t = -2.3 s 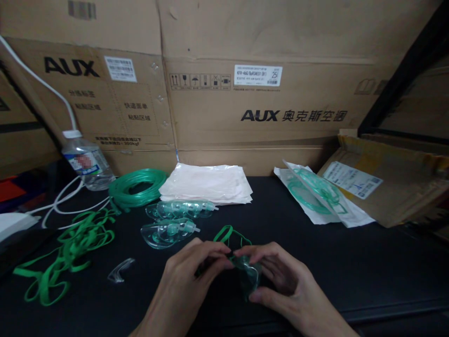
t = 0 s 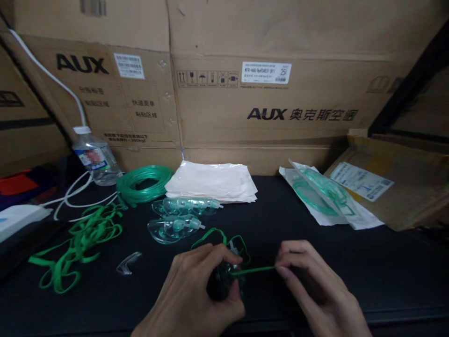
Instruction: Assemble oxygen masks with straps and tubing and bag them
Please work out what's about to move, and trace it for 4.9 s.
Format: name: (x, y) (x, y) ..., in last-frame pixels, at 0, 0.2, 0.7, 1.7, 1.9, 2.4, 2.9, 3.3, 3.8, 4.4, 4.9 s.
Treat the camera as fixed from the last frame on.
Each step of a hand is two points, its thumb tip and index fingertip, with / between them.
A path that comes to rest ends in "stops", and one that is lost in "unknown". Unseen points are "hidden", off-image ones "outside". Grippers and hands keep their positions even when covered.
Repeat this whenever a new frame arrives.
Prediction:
clear green oxygen mask: (230, 274) (242, 271) (263, 277) (266, 267) (267, 261) (257, 259) (258, 264) (258, 264) (257, 264) (256, 263) (255, 267)
green elastic strap: (232, 253) (227, 248) (228, 248) (233, 258) (233, 259) (221, 256) (237, 260) (238, 263) (241, 259) (232, 276) (241, 271)
left hand: (226, 281)/(240, 266) (231, 283)/(249, 273) (237, 283)/(237, 271) (218, 247)/(228, 253) (225, 236)/(228, 236) (226, 238)/(235, 231) (233, 250)/(245, 244) (236, 253)/(246, 251) (236, 255)/(247, 255) (235, 255)/(256, 243) (244, 272)/(259, 253)
right hand: (279, 269)/(277, 275) (274, 278)/(270, 273) (262, 280)/(250, 257) (270, 280)/(256, 254) (271, 269)/(260, 257) (260, 274)/(253, 233) (258, 280)/(250, 237) (257, 283)/(255, 248) (254, 283)/(250, 250) (251, 280)/(246, 250) (255, 281)/(250, 263)

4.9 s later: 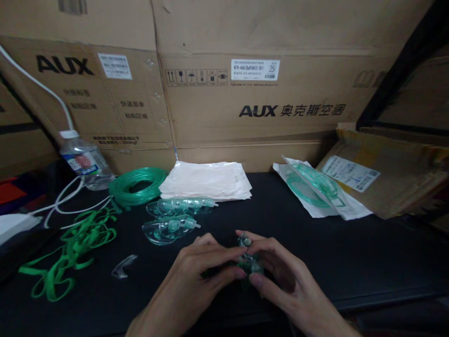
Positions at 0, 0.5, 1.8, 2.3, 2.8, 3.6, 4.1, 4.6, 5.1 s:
clear green oxygen mask: (249, 262) (243, 258) (240, 262) (252, 282) (285, 249) (281, 237) stops
green elastic strap: (235, 267) (228, 272) (218, 281) (223, 286) (219, 267) (232, 253) (230, 255) stops
coiled green oxygen tube: (138, 183) (138, 183) (138, 183) (138, 183) (138, 183) (139, 181) (138, 181) (137, 173) (133, 168)
left hand: (238, 268)/(252, 248) (236, 278)/(248, 264) (230, 265)/(233, 255) (238, 262)/(240, 252) (183, 267)/(187, 260) (149, 178)/(146, 176) (138, 175)/(136, 169) (135, 162)/(132, 159) (131, 154)/(129, 151)
right hand: (249, 276)/(244, 259) (249, 270)/(245, 276) (265, 268)/(261, 256) (255, 298)/(244, 266) (308, 242)/(274, 226) (294, 218)/(269, 225) (295, 223)/(269, 228) (290, 218)/(267, 226) (292, 220)/(267, 227)

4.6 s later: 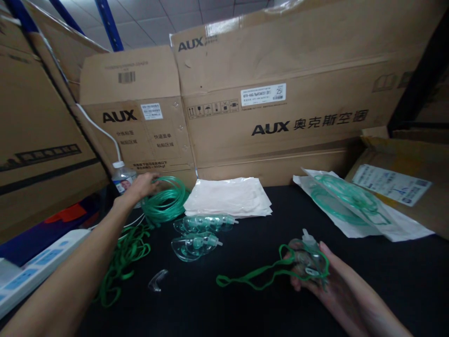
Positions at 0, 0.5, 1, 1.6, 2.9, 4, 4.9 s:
clear green oxygen mask: (307, 260) (307, 260) (303, 261) (300, 264) (278, 284) stops
green elastic strap: (254, 277) (254, 277) (254, 275) (251, 274) (244, 250) stops
coiled green oxygen tube: (166, 192) (163, 188) (168, 200) (164, 193) (167, 200) (160, 183) (149, 159)
left hand: (164, 183)/(162, 180) (161, 176)/(160, 173) (178, 195)/(172, 199) (163, 179)/(161, 183) (155, 200)/(153, 196) (148, 181)/(144, 189) (131, 159)/(131, 164)
right hand: (316, 238)/(291, 246) (317, 240)/(291, 246) (315, 244)/(291, 244) (318, 256)/(296, 244) (247, 234)/(246, 228) (168, 175)/(172, 172) (161, 144)/(164, 143)

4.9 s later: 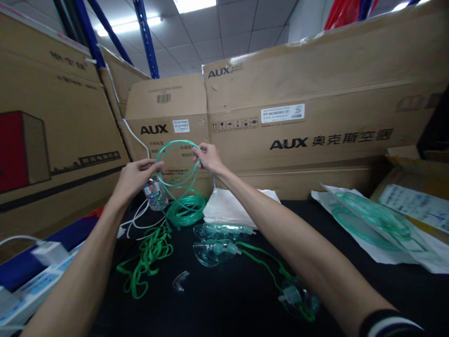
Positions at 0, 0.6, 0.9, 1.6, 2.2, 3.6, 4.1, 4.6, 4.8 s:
coiled green oxygen tube: (177, 167) (182, 185) (177, 168) (165, 135) (185, 175) (190, 142) (191, 141) (185, 148) (189, 144)
left hand: (166, 166)/(162, 170) (168, 176)/(167, 178) (161, 157)/(163, 159) (170, 159)/(166, 159) (170, 179)/(166, 184) (184, 180)/(181, 180) (170, 142)/(168, 145) (163, 122)/(163, 122) (169, 110)/(167, 108)
right hand: (188, 154)/(190, 153) (194, 179)/(197, 178) (193, 164)/(194, 163) (185, 116)/(183, 118) (190, 146)/(191, 144) (210, 103)/(210, 107) (211, 143)/(209, 146) (203, 165)/(207, 162) (190, 156)/(200, 150)

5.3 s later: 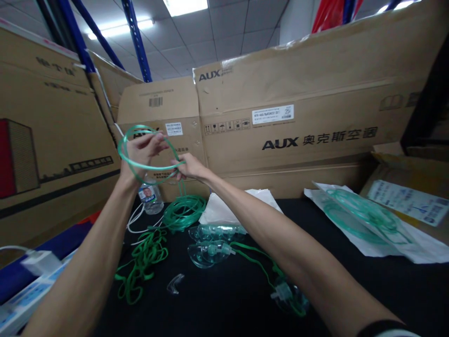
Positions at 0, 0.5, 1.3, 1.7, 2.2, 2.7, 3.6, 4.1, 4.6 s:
coiled green oxygen tube: (151, 153) (180, 128) (203, 138) (203, 104) (259, 168) (311, 233) (333, 259) (342, 259) (363, 288)
left hand: (165, 138)/(166, 138) (185, 203)/(183, 194) (195, 199)/(202, 186) (203, 200)/(202, 200) (200, 173)/(205, 172) (289, 198)/(284, 212) (294, 241)/(302, 239) (316, 213)/(314, 214) (301, 228)/(302, 234)
right hand: (168, 160)/(169, 163) (186, 104)/(184, 118) (203, 100)/(200, 113) (209, 85)/(207, 87) (259, 130)/(271, 135) (298, 199)/(310, 202) (371, 252)/(355, 246) (376, 237)/(378, 255) (390, 268)/(412, 288)

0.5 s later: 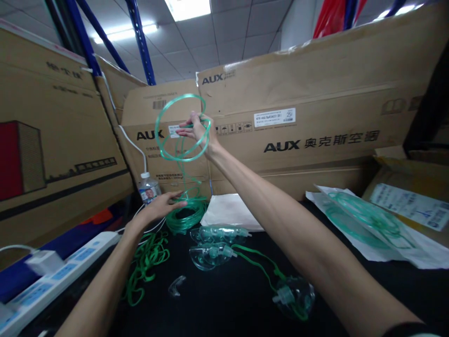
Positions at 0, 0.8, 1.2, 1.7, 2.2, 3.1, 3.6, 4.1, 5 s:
coiled green oxygen tube: (182, 129) (205, 139) (205, 107) (260, 170) (311, 235) (333, 261) (342, 261) (363, 290) (350, 291)
left hand: (185, 204)/(184, 195) (196, 200)/(203, 187) (203, 201)/(203, 201) (202, 174)/(206, 173) (289, 200)/(284, 213) (295, 242)/(302, 241) (316, 215)/(314, 216) (301, 230)/(303, 236) (306, 251)/(311, 254)
right hand: (188, 106)/(186, 120) (205, 103)/(202, 115) (211, 87)/(209, 90) (260, 132)/(272, 138) (298, 201)/(310, 203) (370, 254)/(355, 249) (375, 240)/(377, 258) (390, 271)/(412, 291) (375, 263)/(374, 273)

